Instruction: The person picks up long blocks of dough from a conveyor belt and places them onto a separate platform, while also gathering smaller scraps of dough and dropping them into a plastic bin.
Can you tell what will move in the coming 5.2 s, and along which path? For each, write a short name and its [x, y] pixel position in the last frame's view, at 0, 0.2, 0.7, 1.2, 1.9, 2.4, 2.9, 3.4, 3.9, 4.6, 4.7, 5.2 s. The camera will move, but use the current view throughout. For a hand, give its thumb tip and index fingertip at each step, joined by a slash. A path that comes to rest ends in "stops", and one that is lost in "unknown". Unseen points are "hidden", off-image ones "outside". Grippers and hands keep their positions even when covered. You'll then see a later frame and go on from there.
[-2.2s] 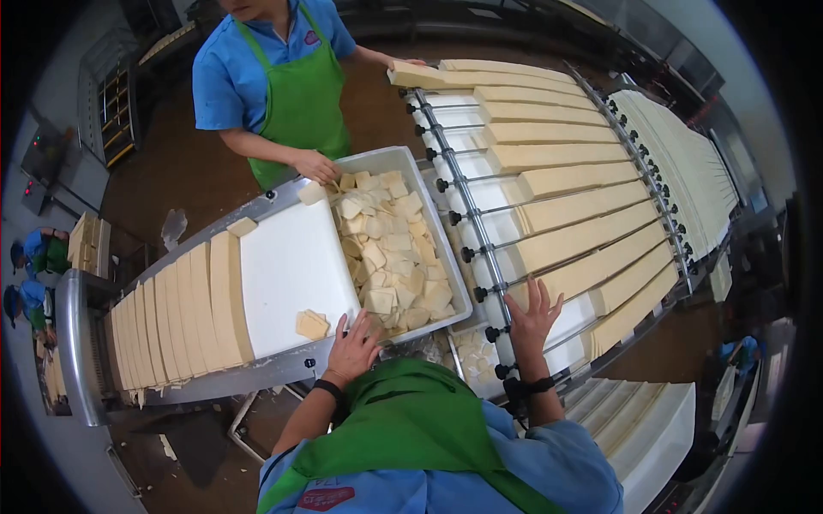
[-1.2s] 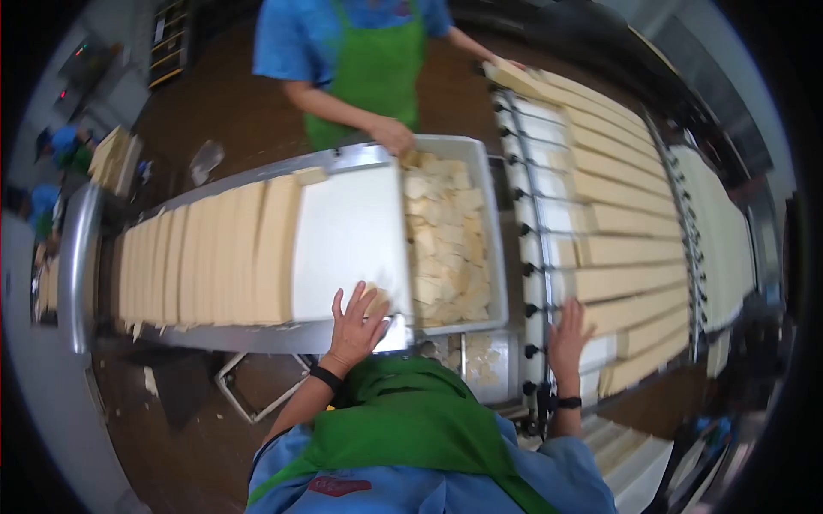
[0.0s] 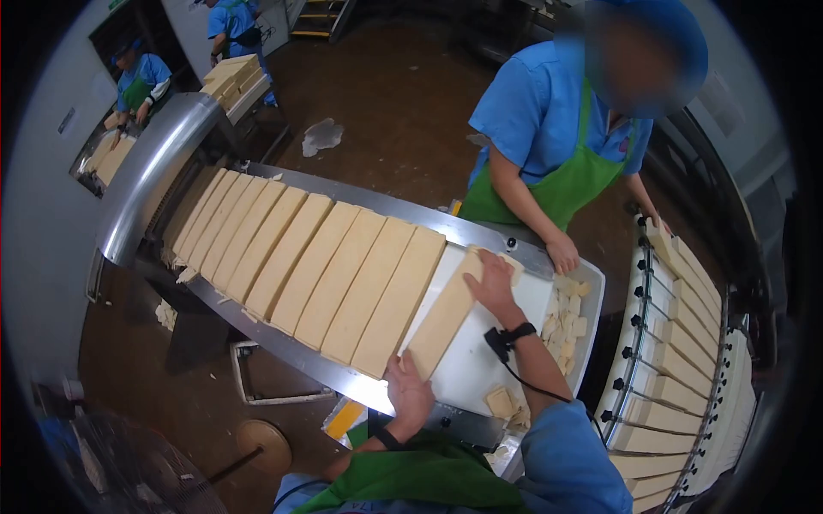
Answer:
long dough block: [444, 321] [475, 335] [553, 388] [617, 496] [629, 499] [633, 486] [631, 495] stops
long dough block: [399, 302] [399, 302] [399, 302] [399, 302] [399, 302] [399, 302] [438, 311] [443, 316] [490, 339] [601, 490] [591, 507] outside
left hand: [430, 383]/[406, 351] [443, 385]/[424, 346] [484, 400]/[489, 371] [581, 510]/[608, 487] [589, 494]/[613, 481] [567, 424]/[581, 400] [435, 384]/[401, 364] [445, 386]/[413, 362] [463, 387]/[448, 350] [568, 493]/[605, 472] outside/[598, 493] outside
right hand: [466, 275]/[480, 253] [510, 296]/[527, 282] [569, 379]/[592, 373] [635, 492]/[634, 493] [586, 496]/[611, 485] [586, 487]/[613, 477] [487, 317]/[496, 293] [457, 269]/[471, 253] [531, 308]/[548, 307] [625, 505]/[630, 507] outside [603, 504]/[602, 510]

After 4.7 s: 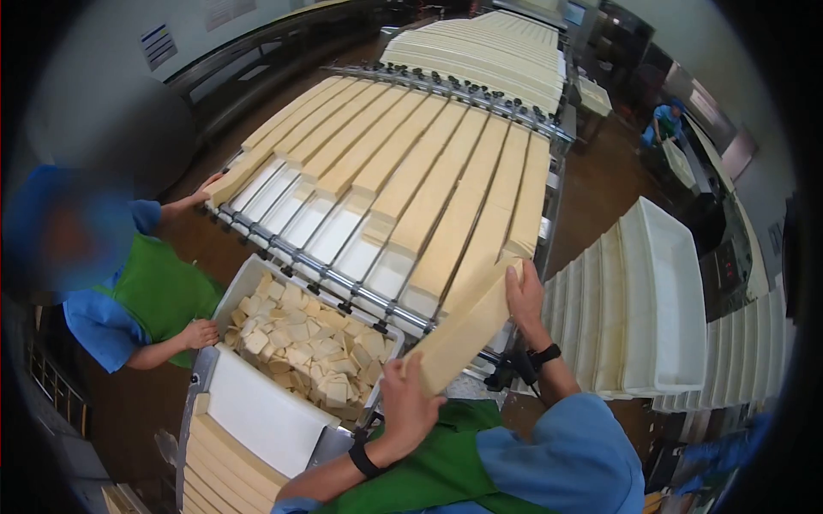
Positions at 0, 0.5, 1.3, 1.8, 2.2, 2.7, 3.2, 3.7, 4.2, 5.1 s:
long dough block: [463, 332] [498, 327] [508, 292] [500, 298] [498, 300] [497, 300] [494, 298] [490, 297] [487, 297] [486, 227]
long dough block: [225, 473] [225, 473] [225, 473] [225, 473] [225, 473] [225, 473] [225, 473] [225, 473] [225, 473] [236, 457]
small square dough scrap: hidden hidden hidden [466, 371] [306, 364] hidden hidden hidden hidden hidden
left hand: [439, 398]/[417, 353] [486, 400]/[468, 365] [477, 365]/[470, 324] [457, 369]/[465, 329] [342, 378]/[321, 360] [359, 407]/[343, 392] [370, 409]/[356, 396] [371, 410]/[356, 399] [370, 411]/[354, 398] [293, 481]/[274, 497]
right hand: [508, 268]/[515, 259] [494, 277]/[509, 268] [487, 358]/[488, 316] [486, 361]/[480, 355] [487, 361]/[479, 353] [492, 356]/[477, 354] [489, 357]/[478, 351] [490, 352]/[477, 352] [489, 349]/[474, 349] [353, 401]/[324, 379]

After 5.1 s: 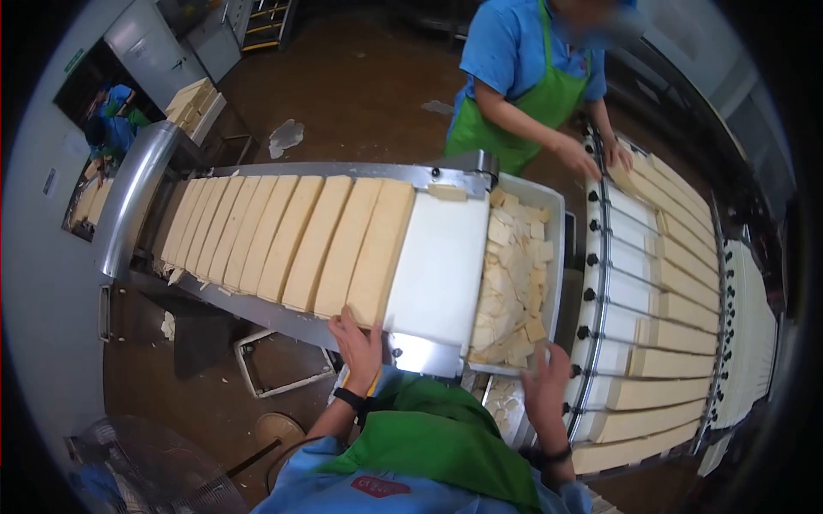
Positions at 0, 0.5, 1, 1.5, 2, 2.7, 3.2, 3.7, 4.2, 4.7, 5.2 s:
long dough block: [381, 252] [369, 240] [416, 256] [520, 274] [648, 289] [662, 294] [665, 300] [658, 297] stops
long dough block: [289, 239] [289, 239] [289, 239] [289, 239] [289, 239] [289, 239] [289, 239] [289, 239] [328, 238] [333, 242] [401, 257]
left hand: [378, 326]/[345, 307] [385, 318]/[347, 296] [398, 315]/[372, 279] [447, 311]/[437, 278] [609, 299]/[626, 264] [616, 277]/[611, 256] [590, 270]/[592, 250] [382, 300]/[374, 287] [329, 298]/[299, 286] [340, 294]/[306, 280] [374, 303]/[348, 266]
right hand: [520, 379]/[540, 348] [386, 202]/[396, 187] [451, 228]/[467, 222] [536, 262]/[556, 253] [657, 285]/[663, 292] [638, 283]/[657, 282] [609, 283]/[626, 262] [558, 261]/[573, 233] [342, 214]/[346, 192] [343, 202]/[354, 187] [429, 232]/[450, 223]

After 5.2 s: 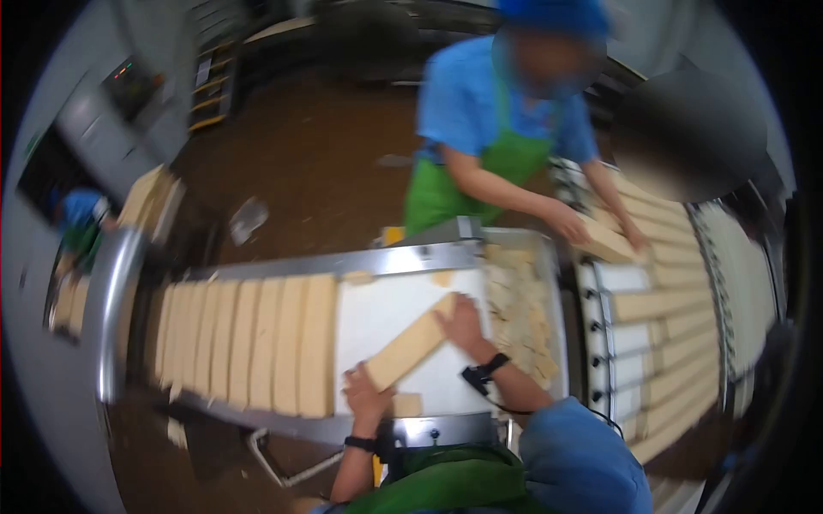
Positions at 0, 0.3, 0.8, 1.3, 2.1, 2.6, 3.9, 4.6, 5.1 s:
long dough block: [411, 344] [490, 348] [646, 339] [657, 335] [665, 332] [661, 335] [664, 337] [660, 337] [655, 336]
small square dough scrap: hidden hidden hidden hidden [608, 335] [485, 393] [486, 390] hidden hidden
left hand: [396, 392]/[361, 363] [429, 383]/[413, 356] [610, 361]/[620, 327] [628, 353]/[632, 318] [600, 340]/[612, 316] [512, 377]/[517, 365] [493, 417]/[489, 407] [491, 425]/[488, 409] [468, 426]/[465, 410]
right hand: [433, 314]/[450, 299] [506, 328]/[529, 313] [656, 322]/[659, 325] [650, 319]/[661, 326] [616, 344]/[620, 325] [611, 340]/[618, 327] [615, 338]/[614, 332] [613, 339]/[612, 333] [612, 340]/[622, 315]

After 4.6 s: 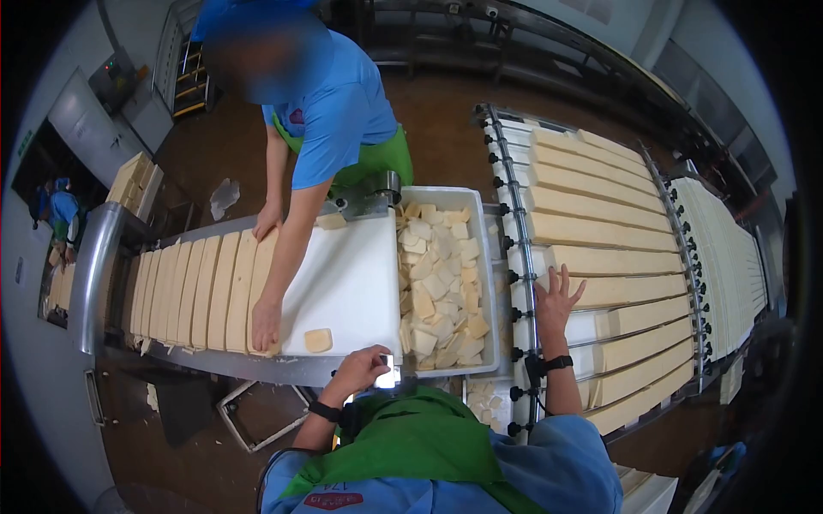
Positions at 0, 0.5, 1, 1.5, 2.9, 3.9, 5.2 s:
dough block: [240, 290] [240, 290] [222, 284] [223, 293] [367, 310] [589, 362] hidden
long dough block: [221, 290] [221, 290] [221, 290] [221, 290] [221, 290] [221, 290] [249, 283]
left hand: [389, 370]/[388, 354] [360, 367]/[360, 350] [262, 344]/[234, 341] [265, 339]/[235, 333] [343, 314]/[341, 310] [570, 375]/[568, 375] [281, 338]/[249, 329]
right hand: [537, 291]/[536, 285] [541, 295]/[550, 267] [350, 272]/[344, 256] [261, 301]/[257, 287] [377, 307]/[399, 291] [586, 358]/[607, 359] [275, 247]/[280, 230]

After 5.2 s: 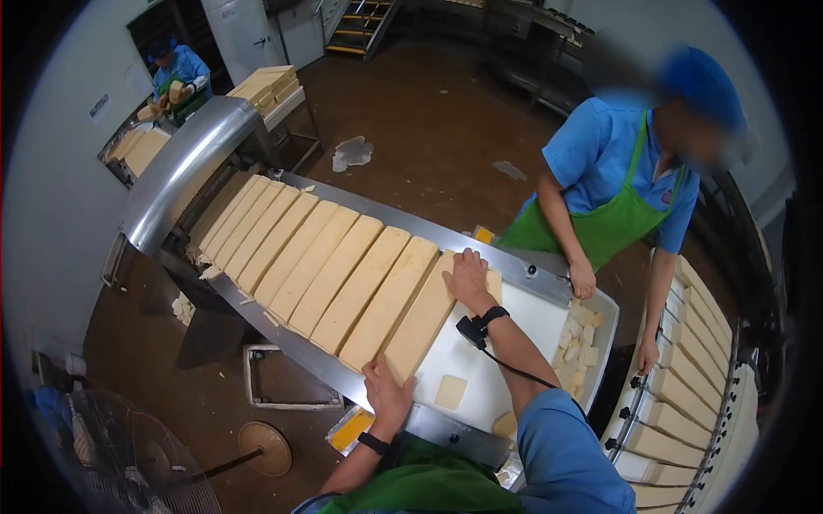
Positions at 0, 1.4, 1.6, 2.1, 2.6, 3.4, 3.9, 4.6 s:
long dough block: [422, 319] [503, 358] [569, 380] [643, 476] [655, 476] stops
long dough block: [361, 289] [361, 289] [361, 289] [361, 289] [361, 289] [361, 289] [361, 289] [413, 312]
left hand: [413, 380]/[381, 355] [454, 384]/[447, 358] [496, 391]/[507, 364] [610, 484]/[639, 459] [623, 483]/[647, 458] [592, 436]/[614, 420] [385, 379]/[360, 367] [405, 371]/[373, 346]
right hand: [444, 275]/[456, 260] [534, 345]/[556, 333] [598, 382]/[625, 373] [656, 466]/[654, 471] [657, 462]/[664, 470] [618, 463]/[644, 452] [468, 349]/[474, 324] [433, 276]/[449, 262]

